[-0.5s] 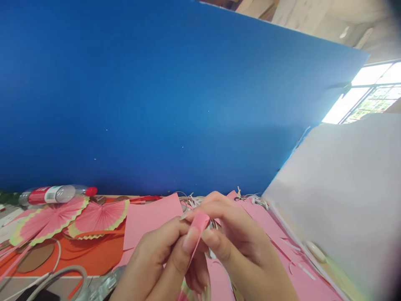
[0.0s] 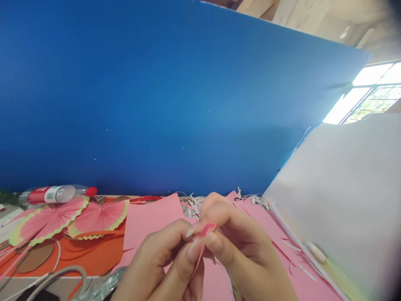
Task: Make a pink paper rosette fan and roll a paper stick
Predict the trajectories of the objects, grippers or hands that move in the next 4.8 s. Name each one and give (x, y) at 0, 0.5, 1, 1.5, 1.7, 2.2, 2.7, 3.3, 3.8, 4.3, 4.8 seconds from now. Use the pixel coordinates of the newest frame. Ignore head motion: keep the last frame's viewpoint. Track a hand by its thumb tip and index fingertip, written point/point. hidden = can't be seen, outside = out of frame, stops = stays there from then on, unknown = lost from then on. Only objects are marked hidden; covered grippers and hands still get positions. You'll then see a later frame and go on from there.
pink paper strip: (202, 236) (203, 224) (194, 222) (194, 216) (198, 218) (199, 221) (200, 226) (205, 230) (203, 232) (207, 236) (204, 235)
right hand: (203, 224)/(205, 247) (202, 218)/(203, 247) (203, 205)/(200, 223) (203, 209)/(198, 229) (208, 208)/(198, 226) (195, 220)/(198, 230) (202, 217)/(203, 236) (211, 213)/(217, 240) (213, 217)/(213, 240) (218, 219)/(220, 244) (216, 214)/(217, 239)

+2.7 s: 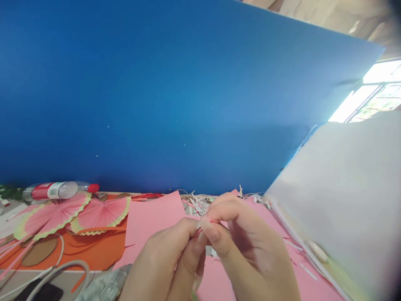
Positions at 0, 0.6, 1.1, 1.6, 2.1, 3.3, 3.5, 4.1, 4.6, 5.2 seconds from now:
pink paper strip: (204, 224) (209, 229) (207, 230) (211, 234) (208, 233) (217, 225) (218, 219) (216, 216) (219, 215) (221, 210)
left hand: (208, 229)/(204, 264) (211, 234)/(208, 274) (210, 234)/(214, 272) (216, 236)/(219, 274) (211, 238)/(217, 264) (209, 233)/(214, 255) (208, 234)/(214, 253) (207, 231)/(215, 249) (207, 232)/(214, 251) (205, 231)/(216, 253)
right hand: (206, 216)/(207, 235) (216, 212)/(221, 239) (217, 215)/(218, 239) (222, 217)/(225, 243) (221, 212)/(222, 238) (221, 211)/(225, 235) (216, 210)/(221, 243) (214, 208)/(221, 234) (215, 209)/(219, 237) (214, 205)/(216, 227)

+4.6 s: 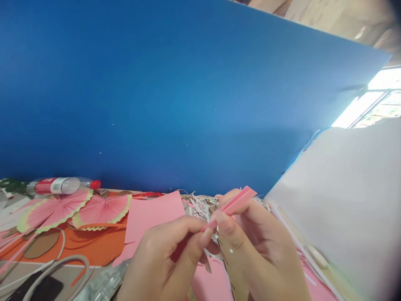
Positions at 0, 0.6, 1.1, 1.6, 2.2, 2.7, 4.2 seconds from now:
pink paper strip: (222, 213) (224, 209) (224, 202) (228, 199) (225, 191) (237, 189) (253, 177)
left hand: (210, 230)/(216, 248) (208, 229)/(219, 251) (205, 223)/(213, 250) (205, 226)/(210, 252) (199, 226)/(204, 253) (207, 225)/(210, 253) (206, 222)/(211, 253)
right hand: (219, 207)/(223, 234) (218, 204)/(219, 225) (214, 206)/(216, 229) (213, 206)/(214, 227) (209, 207)/(212, 226) (217, 204)/(217, 222) (215, 207)/(217, 228)

